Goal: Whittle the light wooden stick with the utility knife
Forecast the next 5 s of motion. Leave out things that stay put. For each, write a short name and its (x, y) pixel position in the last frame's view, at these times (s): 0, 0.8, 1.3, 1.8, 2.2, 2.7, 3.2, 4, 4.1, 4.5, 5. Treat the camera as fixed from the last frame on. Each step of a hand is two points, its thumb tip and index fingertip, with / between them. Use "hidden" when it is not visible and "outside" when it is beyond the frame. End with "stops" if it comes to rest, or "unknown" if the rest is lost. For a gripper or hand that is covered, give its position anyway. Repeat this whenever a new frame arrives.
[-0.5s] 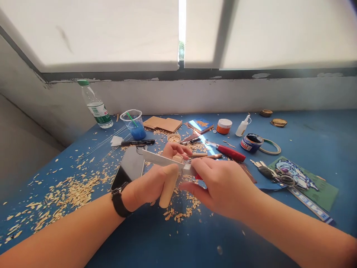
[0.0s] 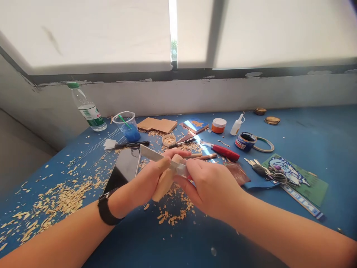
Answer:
light wooden piece: (167, 179) (170, 182) (174, 181) (174, 181) (175, 187) (180, 187) (178, 185) (179, 184) stops
utility knife with long extended blade: (180, 169) (180, 176) (183, 173) (183, 171) (183, 176) (184, 178) (186, 176) (189, 173) (189, 173) (192, 165) (190, 162)
left hand: (173, 154)/(189, 154) (175, 166)/(190, 160) (181, 162)/(188, 160) (176, 155)/(183, 164) (174, 166)/(186, 166) (183, 169)/(188, 167) (185, 166)/(184, 168) (183, 161)/(183, 167) (184, 161)/(183, 167) (183, 153)/(184, 164) (178, 152)/(185, 164)
right hand: (179, 175)/(189, 177) (180, 185)/(190, 187) (184, 178)/(189, 178) (184, 178)/(197, 177) (182, 190)/(193, 185) (185, 194)/(196, 185) (183, 193)/(199, 186) (187, 187)/(202, 181) (187, 185)/(204, 181) (187, 179)/(207, 175) (194, 168)/(200, 169)

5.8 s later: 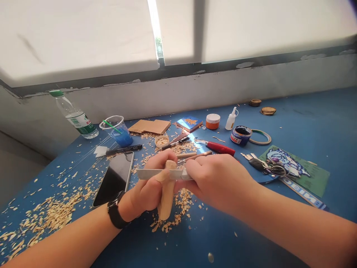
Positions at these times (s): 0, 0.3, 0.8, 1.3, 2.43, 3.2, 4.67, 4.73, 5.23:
light wooden piece: (167, 191) (168, 191) (166, 191) (161, 192) (161, 193) hidden (151, 194) (152, 194) (153, 189)
utility knife with long extended blade: (183, 174) (184, 173) (188, 165) (177, 178) (175, 176) (175, 158) (164, 176) (165, 174) (166, 177)
left hand: (174, 167)/(174, 174) (172, 165)/(173, 173) (164, 156)/(172, 170) (169, 172)/(175, 166) (172, 176)/(176, 171) unknown
right hand: (187, 178)/(196, 178) (189, 177)/(198, 178) (174, 176)/(199, 172) (176, 183)/(187, 182) (179, 177)/(184, 173) (170, 164)/(182, 167) (174, 169)/(171, 171) (175, 170)/(171, 170) (178, 172)/(173, 172)

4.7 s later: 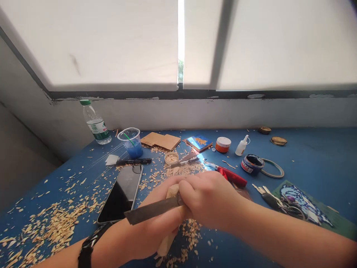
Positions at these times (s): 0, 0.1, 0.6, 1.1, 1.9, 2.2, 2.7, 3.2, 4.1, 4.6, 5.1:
light wooden piece: (170, 223) (171, 223) (170, 215) (173, 217) (172, 218) (175, 213) (173, 217) (171, 210) (174, 209) (171, 209) (171, 206)
utility knife with long extended blade: (178, 200) (179, 198) (179, 201) (182, 201) (183, 205) (184, 216) (185, 203) (186, 199) (184, 202) (185, 199) (187, 196)
left hand: (184, 218)/(189, 225) (185, 212)/(187, 223) (190, 204)/(194, 189) (185, 210)/(194, 199) (193, 209)/(193, 187) (189, 223)/(198, 191) (190, 206)/(189, 186) (194, 204)/(184, 185) (192, 205)/(190, 186) (192, 202)/(176, 183) (193, 200)/(181, 184)
right hand: (189, 195)/(185, 196) (189, 195)/(185, 195) (192, 197)/(187, 197) (201, 197)/(192, 200) (200, 209)/(197, 208) (203, 212)/(201, 215) (205, 200)/(198, 204) (202, 201)/(200, 204) (203, 198)/(197, 201) (205, 200)/(198, 202) (205, 200)/(202, 204)

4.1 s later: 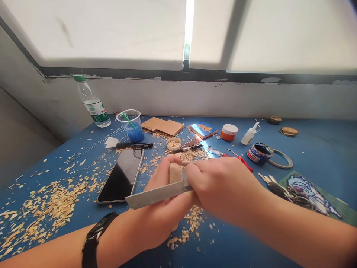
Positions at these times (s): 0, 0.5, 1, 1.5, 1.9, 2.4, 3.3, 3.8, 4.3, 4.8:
light wooden piece: (175, 192) (171, 192) (172, 189) (176, 190) (174, 189) (178, 196) (177, 197) (175, 187) (173, 192) (173, 199)
utility knife with long extended blade: (186, 185) (187, 182) (189, 179) (187, 178) (186, 178) (186, 179) (186, 182) (185, 172) (183, 177) (187, 180)
left hand: (195, 189)/(193, 169) (195, 186)/(178, 166) (196, 184)/(183, 168) (193, 183)/(194, 181) (196, 181)/(185, 165) (193, 189)/(191, 193) (190, 192)/(185, 192) (194, 180)/(183, 169) (196, 181)/(192, 180) (196, 187)/(196, 178)
right hand: (207, 182)/(200, 186) (209, 184)/(202, 187) (209, 184)/(205, 188) (207, 177)/(202, 182) (208, 182)/(206, 189) (198, 178)/(201, 182) (203, 179)/(203, 181) (205, 177)/(204, 182) (190, 188)/(194, 183) (172, 212)/(190, 180)

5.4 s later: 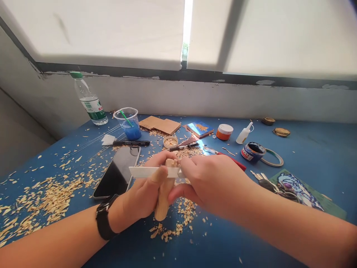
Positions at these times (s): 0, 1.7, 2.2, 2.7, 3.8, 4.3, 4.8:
light wooden piece: (165, 191) (163, 192) (161, 194) (171, 190) (178, 195) (180, 192) (181, 194)
utility knife with long extended blade: (180, 173) (175, 176) (184, 165) (185, 177) (193, 182) (201, 173) (197, 185)
left hand: (166, 163)/(181, 167) (161, 166)/(174, 172) (164, 158)/(175, 170) (169, 164)/(183, 168) (185, 170)/(189, 172) (183, 160)/(187, 173) (188, 172)/(187, 174)
right hand: (176, 189)/(187, 169) (182, 185)/(188, 184) (173, 180)/(191, 169) (208, 202)/(194, 194) (200, 190)/(207, 191) (186, 191)/(208, 182) (200, 192)/(207, 192)

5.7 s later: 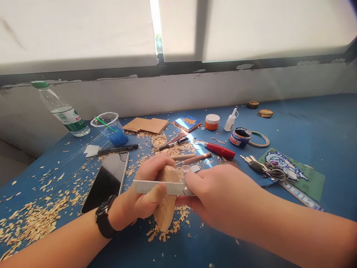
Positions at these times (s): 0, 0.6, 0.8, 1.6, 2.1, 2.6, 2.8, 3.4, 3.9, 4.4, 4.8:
light wooden piece: (167, 199) (166, 195) (171, 195) (170, 203) (173, 197) (170, 199) (173, 194) (169, 196) (172, 194) (169, 200) (173, 194)
utility knife with long extended blade: (186, 190) (188, 178) (189, 186) (196, 172) (194, 181) (199, 168) (191, 185) (194, 174) (195, 184) (197, 175) (196, 181)
left hand: (169, 183)/(176, 175) (165, 171)/(174, 174) (177, 178)/(182, 169) (174, 171)/(180, 179) (179, 180)/(181, 170) (168, 164)/(177, 173) (177, 177)/(179, 167) (177, 169)/(177, 170) (178, 179)/(180, 167) (175, 170)/(180, 175) (182, 183)/(179, 169)
right hand: (189, 196)/(197, 196) (185, 190)/(199, 187) (197, 194)/(201, 194) (186, 185)/(208, 178) (195, 186)/(208, 187) (187, 187)/(212, 179) (191, 191)/(204, 191) (192, 183)/(209, 181) (194, 188)/(209, 189) (186, 190)/(209, 182) (196, 184)/(209, 186)

